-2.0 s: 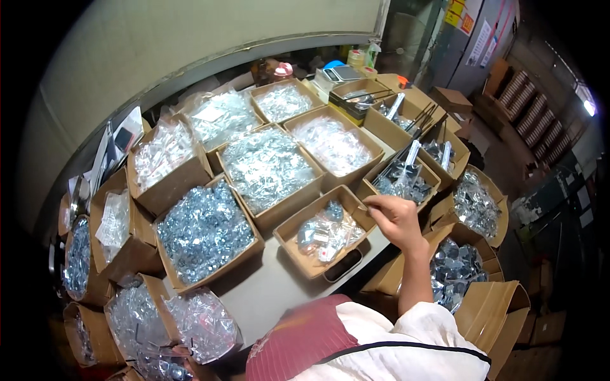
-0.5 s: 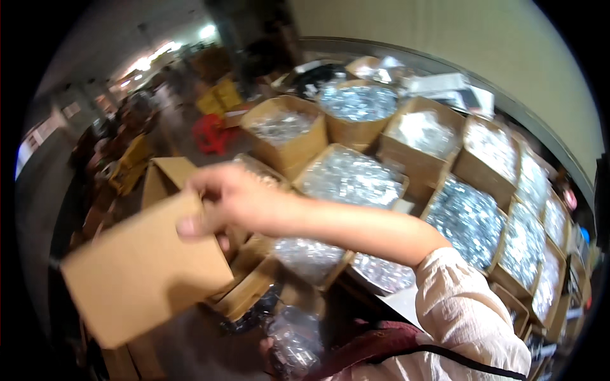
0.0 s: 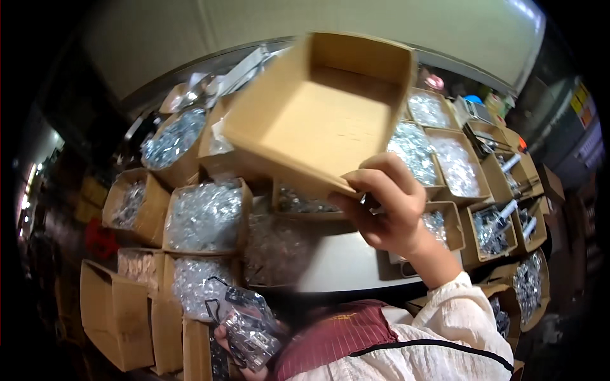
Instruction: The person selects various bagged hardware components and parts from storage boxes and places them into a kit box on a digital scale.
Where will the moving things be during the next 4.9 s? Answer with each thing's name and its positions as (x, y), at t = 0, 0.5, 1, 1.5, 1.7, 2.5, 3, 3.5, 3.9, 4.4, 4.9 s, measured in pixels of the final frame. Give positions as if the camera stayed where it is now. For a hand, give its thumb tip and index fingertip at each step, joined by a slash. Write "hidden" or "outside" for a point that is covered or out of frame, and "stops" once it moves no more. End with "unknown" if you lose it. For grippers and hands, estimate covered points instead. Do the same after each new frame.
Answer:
larger tan cardboard tray box: (324, 116) (404, 156) (404, 166) stops
small brown cardboard kit box: (434, 231) (434, 231) (434, 231) (434, 231) (434, 231) (434, 243) (499, 220) (477, 230) (433, 240) stops
bunch of clear bags with dark metal hardware: (248, 329) (264, 279) (282, 239) (269, 239) (264, 240) (262, 239) (279, 229) (246, 257) (259, 242) (255, 252) (263, 245)
pile of small bagged silver and copper parts: (434, 229) (434, 229) (434, 229) (434, 229) (434, 229) (434, 244) (494, 223) (476, 230) (428, 243) stops
left hand: (217, 329)/(242, 300) (232, 266)/(255, 251) (249, 226)/(273, 210) (236, 239)/(248, 213) (229, 232)/(250, 214) (229, 228)/(259, 212) (244, 214)/(279, 201) (218, 250)/(242, 234) (226, 231)/(253, 215) (240, 253)/(234, 233) (234, 230)/(255, 220)
right hand: (346, 195)/(355, 180) (395, 204)/(401, 179) (493, 234)/(489, 231) (471, 236)/(471, 234) (467, 232)/(468, 229) (464, 264)/(456, 253) (553, 218)/(540, 204) (520, 234)/(511, 227) (466, 237)/(456, 240) (487, 239)/(485, 234) (465, 241)/(463, 239)

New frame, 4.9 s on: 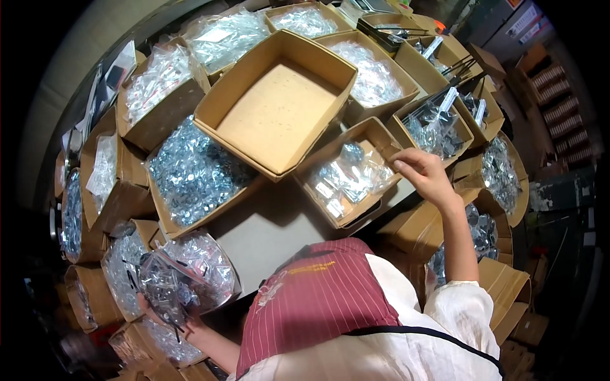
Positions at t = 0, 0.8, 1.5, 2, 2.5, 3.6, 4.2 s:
small brown cardboard kit box: (351, 172) (352, 172) (352, 171) (403, 178) (312, 29) (405, 16) (467, 124)
bunch of clear bags with dark metal hardware: (173, 286) (174, 287) (172, 288) (170, 282) (169, 284) (173, 170) (257, 100)
pile of small bagged silver and copper parts: (349, 178) (349, 178) (350, 177) (394, 187) (306, 39) (286, 125) (286, 125)
left hand: (139, 294)/(152, 265) (142, 296)/(154, 270) (143, 300)/(155, 272) (144, 291)/(152, 261) (143, 294)/(150, 267) (125, 160)/(144, 152) (224, 76)/(248, 79)
right hand: (399, 164)/(396, 161) (404, 148)/(403, 145) (394, 146)/(391, 155) (472, 168)/(451, 159) (357, 37)/outside (493, 64)/(501, 33) (522, 170)/(514, 150)

